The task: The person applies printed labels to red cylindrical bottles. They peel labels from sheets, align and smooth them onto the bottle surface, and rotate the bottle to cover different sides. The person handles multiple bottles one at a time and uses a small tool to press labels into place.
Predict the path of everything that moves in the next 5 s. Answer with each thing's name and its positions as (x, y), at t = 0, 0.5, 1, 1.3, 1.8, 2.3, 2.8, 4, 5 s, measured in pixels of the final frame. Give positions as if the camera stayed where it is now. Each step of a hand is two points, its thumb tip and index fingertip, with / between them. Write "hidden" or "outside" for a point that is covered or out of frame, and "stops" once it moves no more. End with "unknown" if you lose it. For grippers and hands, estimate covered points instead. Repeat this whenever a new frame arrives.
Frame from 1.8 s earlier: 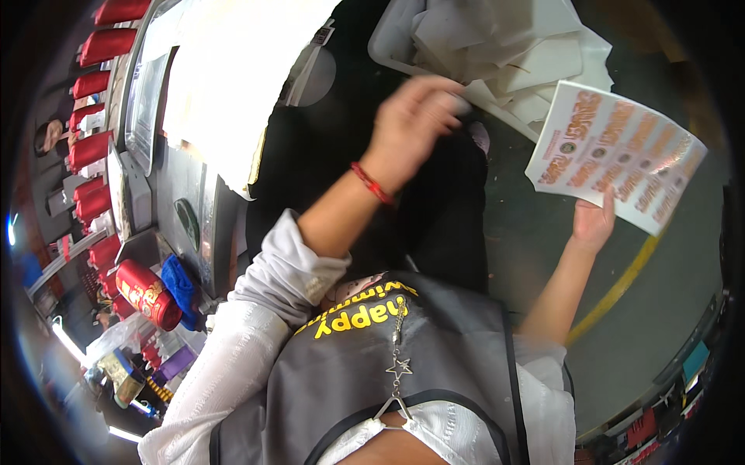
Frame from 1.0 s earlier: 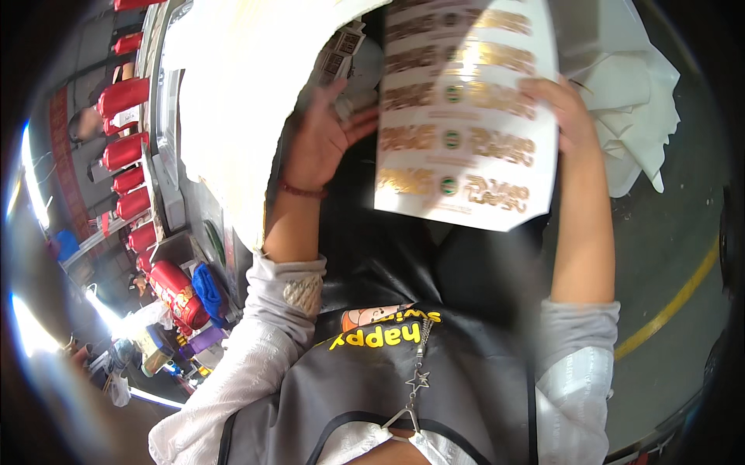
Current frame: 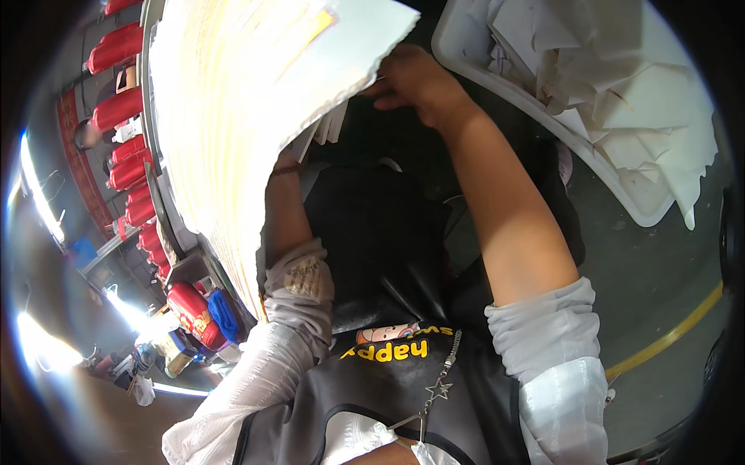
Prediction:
left hand: (270, 103)/(278, 97) (303, 89)/(284, 73) (277, 86)/(253, 80) (268, 95)/(244, 93) (255, 104)/(275, 97) (282, 112)/(269, 90) (263, 111)/(245, 105) (262, 115)/(262, 111) (270, 109)/(261, 101)
right hand: (369, 56)/(361, 63) (337, 60)/(330, 54) (321, 44)/(319, 30) (286, 97)/(304, 82) (262, 112)/(282, 99) (263, 127)/(265, 116) (317, 95)/(330, 79) (302, 95)/(310, 86) (312, 76)/(311, 85)

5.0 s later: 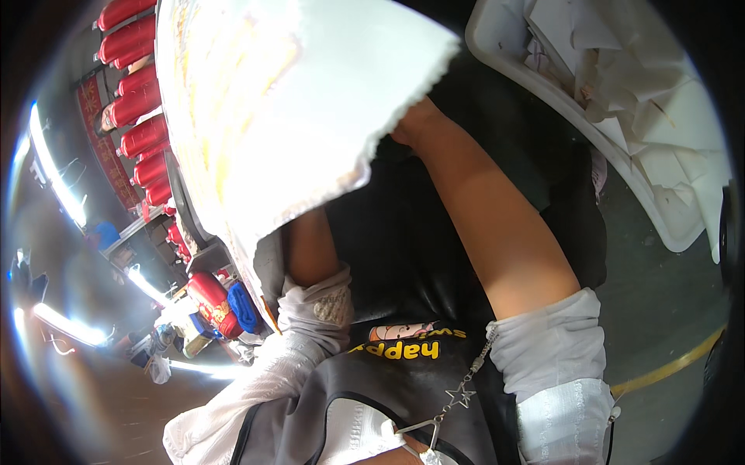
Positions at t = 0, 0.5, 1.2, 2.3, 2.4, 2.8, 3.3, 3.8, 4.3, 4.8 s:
stack of gold-lettered label sheets: hidden hidden hidden (355, 77) (355, 77) (391, 120) (577, 171) (659, 220) (705, 290) (712, 331)
crumpled white paper scrap: hidden hidden hidden hidden hidden hidden hidden hidden (645, 229) (640, 103)
left hand: (289, 102)/(281, 92) (334, 99)/(311, 84) (279, 101)/(272, 90) (302, 86)/(302, 75) (305, 84)/(305, 73) (322, 81)/(324, 70) (328, 96)/(331, 85) (332, 101)/(335, 85) (652, 342)/(693, 285) (685, 172)/(688, 152)
right hand: (334, 68)/(334, 76) (342, 84)/(344, 86) (300, 106)/(303, 78) (321, 168)/(315, 105) (335, 162)/(325, 102) (413, 152)/(403, 106) (633, 300)/(648, 251) (636, 327)/(637, 299) (624, 338)/(627, 311) (631, 359)/(639, 337)

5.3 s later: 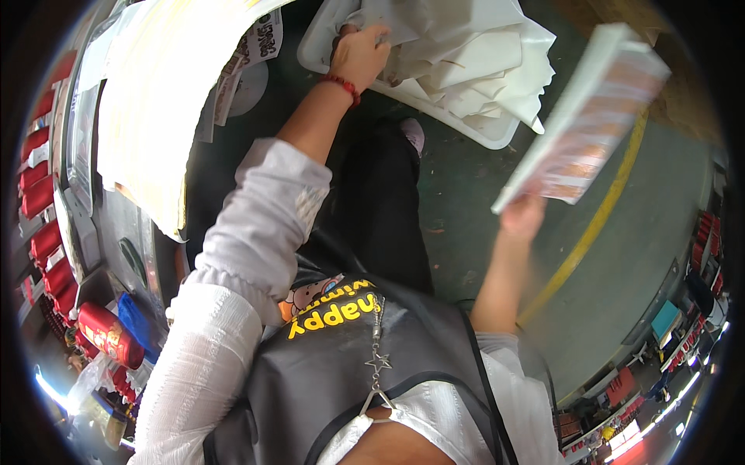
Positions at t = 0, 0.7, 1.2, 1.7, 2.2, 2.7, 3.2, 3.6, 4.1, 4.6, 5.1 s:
stack of gold-lettered label sheets: (588, 122) (476, 165) (670, 232) (497, 149) (504, 125) (601, 129) (533, 116) hidden outside hidden hidden
crumpled white paper scrap: (349, 31) (349, 94) (344, 113) hidden hidden hidden hidden hidden hidden hidden hidden
left hand: (382, 44)/(383, 32) (374, 114)/(376, 101) (369, 129)/(369, 114) (410, 102)/(377, 54) (410, 118)/(433, 107) (416, 191)/(438, 148) (328, 203)/(347, 172) (306, 217)/(322, 188) (268, 221)/(286, 198) (249, 153)/(262, 155) (228, 104)/(199, 89)
right hand: (527, 184)/(526, 171) (490, 200)/(495, 191) (576, 191)/(568, 181) (543, 206)/(541, 196) (588, 237)/(560, 155) (580, 151)/(578, 118) (540, 154)/(537, 140) unknown

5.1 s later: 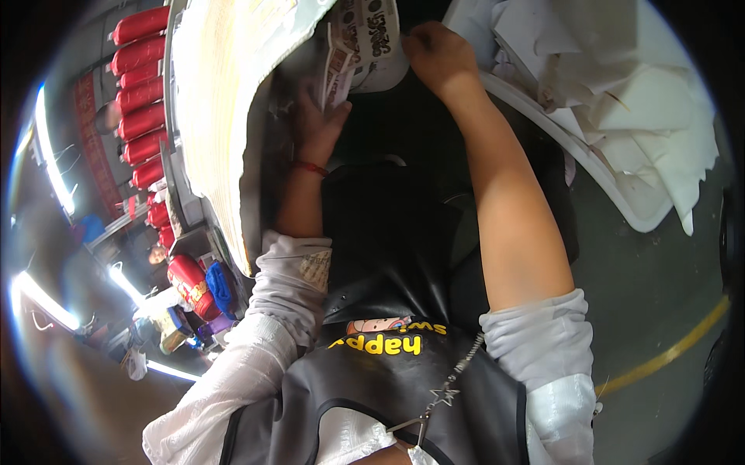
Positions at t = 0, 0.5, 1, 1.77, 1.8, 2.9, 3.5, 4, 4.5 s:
stack of small rectangular-label sheets: (339, 70) (321, 75) (334, 57) (322, 55) (323, 54) (323, 54) (315, 49) (315, 49) (327, 101)
left hand: (343, 99)/(309, 78) (280, 109)/(275, 104) (278, 88)/(276, 77) (320, 83)/(287, 63) (321, 82)/(288, 61) (274, 70)/(287, 77) (281, 86)/(285, 97) (270, 87)/(275, 93) (261, 93)/(263, 93)
right hand: (406, 34)/(413, 28) (338, 83)/(333, 74) (309, 86)/(308, 76) (302, 95)/(312, 71) (302, 94)/(314, 70) (302, 83)/(319, 66) (304, 86)/(330, 60) (330, 58)/(347, 42) (318, 57)/(305, 61)

